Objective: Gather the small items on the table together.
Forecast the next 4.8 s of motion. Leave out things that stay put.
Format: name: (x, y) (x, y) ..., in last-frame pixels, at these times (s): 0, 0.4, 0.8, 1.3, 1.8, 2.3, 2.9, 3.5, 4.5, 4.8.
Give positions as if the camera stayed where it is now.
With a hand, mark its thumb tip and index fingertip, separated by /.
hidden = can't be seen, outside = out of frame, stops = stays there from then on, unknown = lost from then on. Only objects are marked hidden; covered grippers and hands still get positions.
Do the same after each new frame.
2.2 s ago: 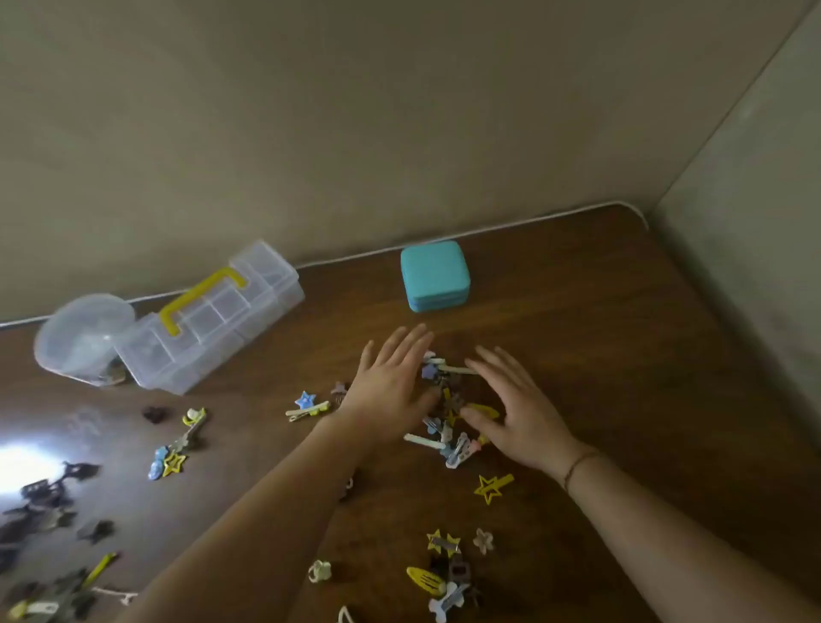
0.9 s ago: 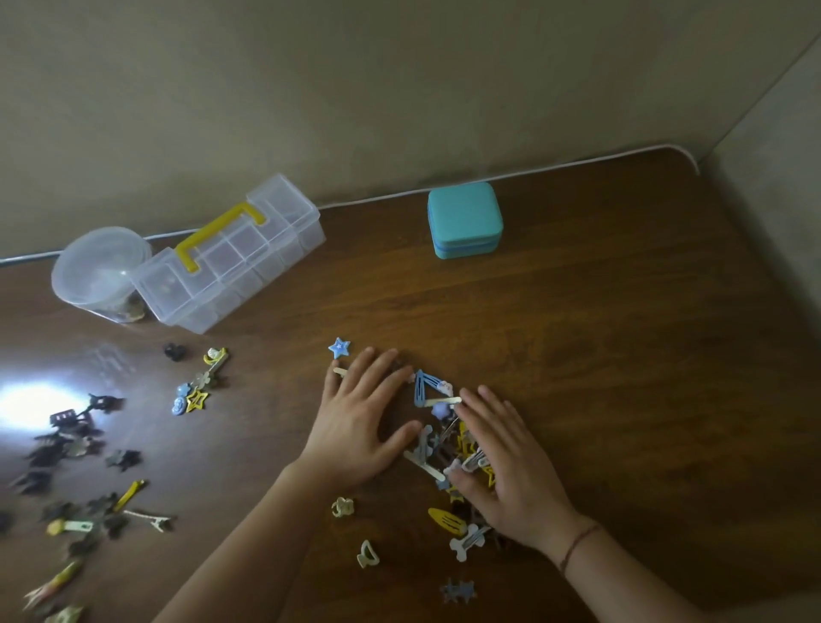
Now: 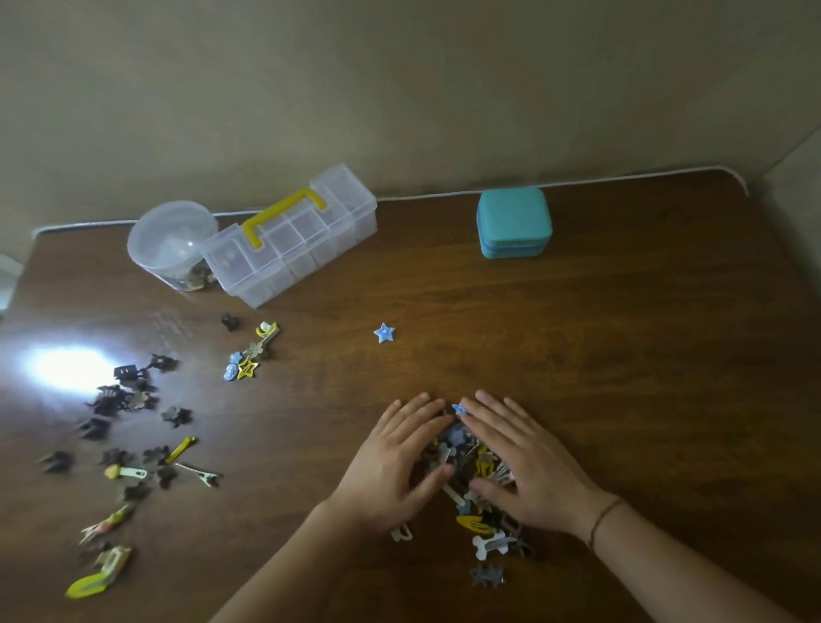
pile of assorted hair clips: (468, 475) (469, 474) (469, 474) (458, 464) (448, 472) (419, 468) (367, 456) (295, 448) (349, 486) (312, 504)
blue star hair clip: (385, 333) (373, 333) (401, 363) (433, 399) stops
pale hair clip with yellow heart: (126, 471) (126, 471) (126, 471) (126, 471) (126, 471) (126, 471) (126, 471) (126, 471) (257, 513) (304, 528)
long white alligator clip: (198, 473) (198, 473) (198, 473) (198, 473) (198, 473) (198, 473) (198, 473) (198, 473) (333, 529) (335, 529)
bunch of brown claw clips: (126, 389) (126, 389) (126, 389) (126, 389) (126, 389) (126, 389) (126, 389) (128, 393) (345, 424) (315, 444)
left hand: (453, 460)/(452, 408) (334, 356)/(314, 323) (279, 344)/(250, 315) (336, 390)/(322, 350) (394, 461)/(401, 407) (275, 336)/(257, 313) (284, 414)/(283, 363) (89, 416)/(73, 376) (343, 457)/(349, 403) (297, 464)/(301, 409)
right hand: (465, 477)/(458, 407) (368, 374)/(371, 321) (395, 411)/(390, 363) (455, 428)/(455, 380) (450, 453)/(448, 401) (448, 459)/(442, 403) (354, 446)/(357, 398) (119, 416)/(140, 371) (316, 485)/(342, 428) (314, 492)/(335, 436)

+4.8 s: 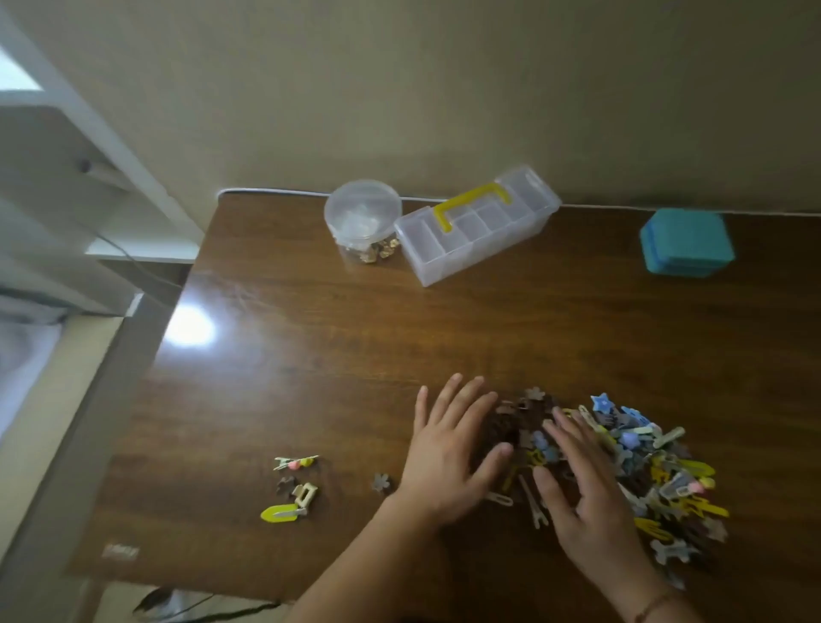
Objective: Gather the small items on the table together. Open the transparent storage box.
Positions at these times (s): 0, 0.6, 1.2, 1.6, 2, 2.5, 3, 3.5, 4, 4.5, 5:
clear storage box with yellow handle: (477, 226) (477, 226) (477, 226) (477, 226) (477, 226) (477, 226) (477, 217) (542, 264) (573, 323) stops
pile of assorted hair clips: (609, 469) (603, 482) (625, 466) (631, 453) (632, 476) (609, 460) stops
yellow snap hair clip: (652, 529) (648, 528) (644, 527) (627, 526) (610, 525) stops
white hair clip: (668, 437) (668, 437) (668, 437) (662, 424) hidden hidden hidden (643, 429) stops
bunch of brown claw clips: (513, 421) (506, 438) (540, 408) (537, 404) (539, 412) (540, 420) stops
left hand: (505, 436)/(495, 387) (387, 485)/(363, 435) (585, 492)/(547, 428) (606, 484)/(565, 426) (590, 433)/(555, 383) (520, 324)/(483, 287) (439, 233)/(392, 213) (505, 302)/(455, 251) (528, 362)/(474, 275) (519, 368)/(481, 275) (521, 365)/(477, 284)
right hand: (535, 464)/(538, 417) (537, 471)/(532, 419) (669, 507)/(685, 456) (635, 480)/(648, 434) (632, 437)/(631, 396) (615, 356)/(614, 321) (541, 196)/(552, 202) (592, 272)/(612, 261) (626, 347)/(653, 338) (629, 352)/(678, 341) (534, 354)/(546, 351)

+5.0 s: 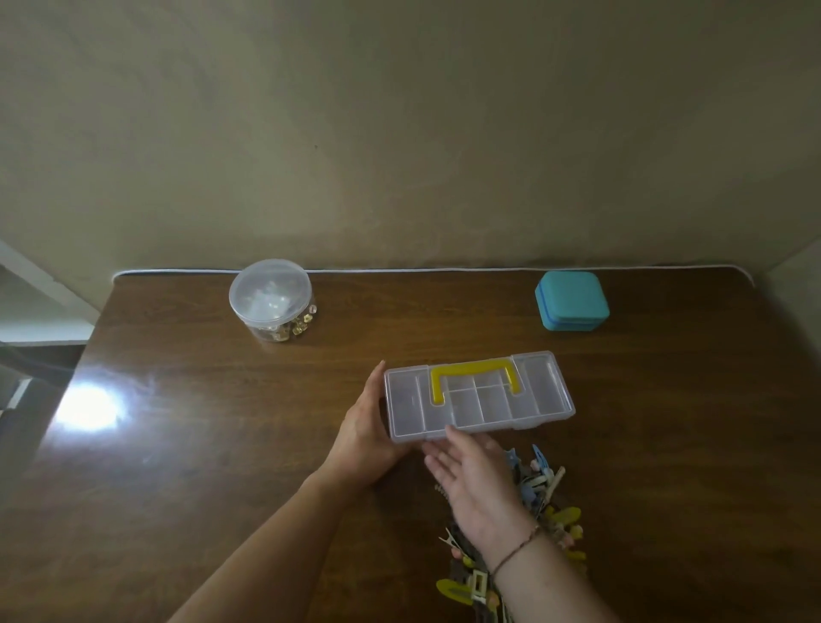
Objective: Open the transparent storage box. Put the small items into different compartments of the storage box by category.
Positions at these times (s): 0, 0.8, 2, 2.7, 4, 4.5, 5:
clear storage box with yellow handle: (477, 397) (463, 411) (475, 447) (478, 452) (468, 460) (477, 463) (476, 463)
white hair clip: (554, 483) (554, 483) hidden hidden (426, 496) stops
cream and yellow alligator clip: (503, 480) (503, 480) (503, 480) hidden (479, 491) (408, 469) (408, 469)
left hand: (430, 441)/(385, 360) (427, 456)/(371, 362) (434, 501)/(376, 407) (434, 489)/(394, 401) (439, 504)/(413, 414) stops
right hand: (440, 431)/(456, 421) (477, 327)/(474, 323) unknown

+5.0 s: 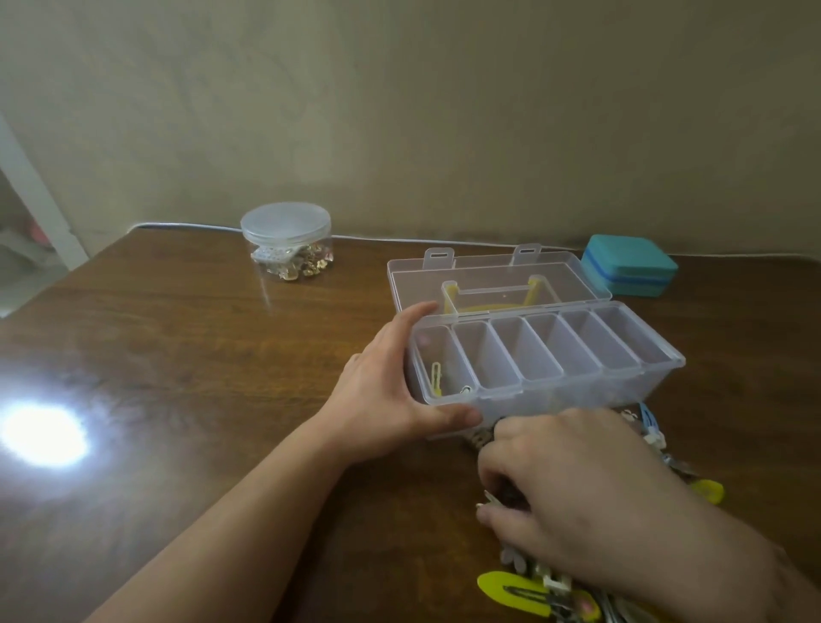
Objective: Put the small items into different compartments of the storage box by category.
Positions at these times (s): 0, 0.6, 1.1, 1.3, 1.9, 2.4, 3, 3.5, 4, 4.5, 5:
yellow oval hair clip: (516, 591) (516, 591) (516, 591) (516, 591) (511, 613) (519, 532) (487, 363) (458, 375) hidden hidden hidden
hair clip with pink and yellow beads: (491, 502) (483, 423) (476, 359) (444, 380) hidden hidden hidden hidden hidden hidden hidden
yellow bar hair clip: hidden hidden (558, 569) (558, 569) (558, 569) (558, 569) (558, 569) (558, 569) (562, 564) (559, 557) (589, 569)
right hand: (452, 498)/(469, 467) (451, 503)/(438, 491) (493, 334)/(489, 335) (480, 357)/(461, 338) outside/(479, 541) (513, 540)/(453, 493) (487, 367)/(489, 343) (471, 377)/(460, 354) (559, 591)/(516, 532) (549, 533)/(546, 523) (575, 528)/(550, 517)

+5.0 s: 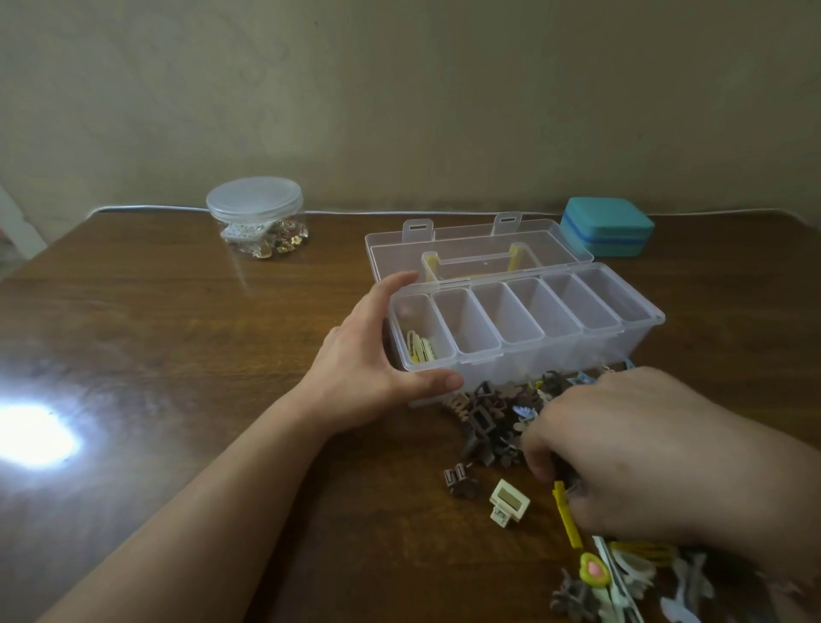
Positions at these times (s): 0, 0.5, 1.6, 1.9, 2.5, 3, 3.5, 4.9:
clear storage box with yellow handle: (521, 328) (520, 327) (520, 328) (520, 326) (519, 321) (519, 329) (519, 327) (503, 331)
yellow bar hair clip: (566, 514) (476, 380) hidden hidden hidden hidden hidden hidden
pale hair clip with yellow heart: (600, 581) (600, 581) (543, 537) (535, 522) (411, 337) hidden hidden hidden
long white alligator clip: (618, 579) (618, 579) (618, 579) (618, 579) (618, 579) (618, 579) (626, 523) hidden
left hand: (461, 386)/(423, 269) (461, 387)/(424, 269) (464, 381)/(423, 269) (465, 381)/(423, 268) (466, 379)/(424, 267) (463, 380)/(422, 266) (455, 381)/(408, 270) (432, 378)/(395, 269)
right hand: (555, 479)/(531, 471) (489, 386)/(498, 389) (521, 532)/(499, 462) (513, 556)/(500, 476) (449, 405)/(420, 334) (598, 575)/(549, 515) (605, 575)/(598, 571) (575, 525)/(511, 459)

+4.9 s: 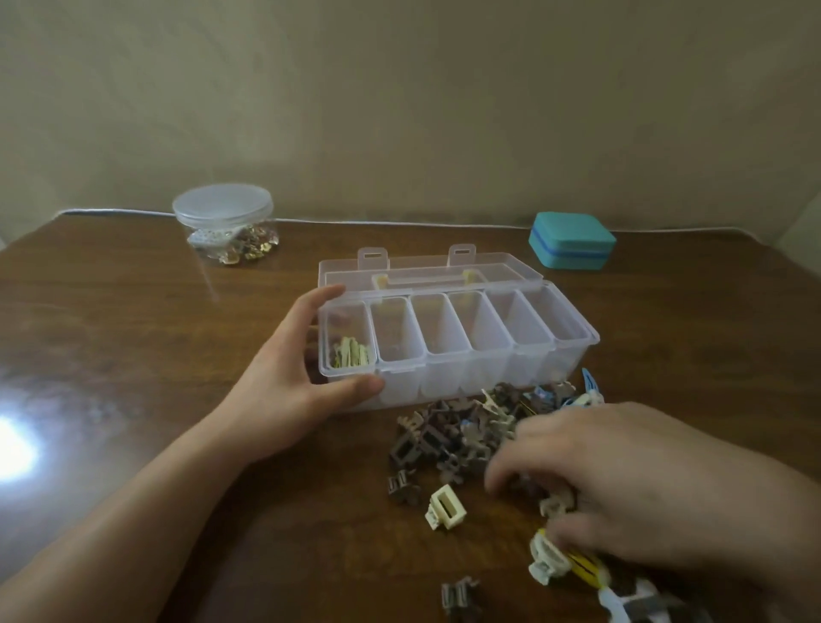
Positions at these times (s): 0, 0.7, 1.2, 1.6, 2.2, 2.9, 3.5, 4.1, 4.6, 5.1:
yellow snap hair clip: (586, 566) (516, 525) (414, 344) (388, 362) stops
yellow star hair clip: hidden hidden hidden (497, 456) (488, 456) (415, 332) hidden hidden hidden hidden
small cream alligator clip: (494, 405) (494, 405) (494, 405) (494, 405) (494, 405) (494, 405) (494, 405) (469, 414) (463, 394) (397, 357)
right hand: (515, 533)/(454, 466) (506, 504)/(492, 496) (427, 342)/(421, 332) (499, 441)/(479, 440) (458, 464)/(445, 400) (435, 330)/(427, 321) (498, 432)/(491, 393) (447, 428)/(480, 419) (472, 407)/(477, 414) (448, 352)/(436, 344)

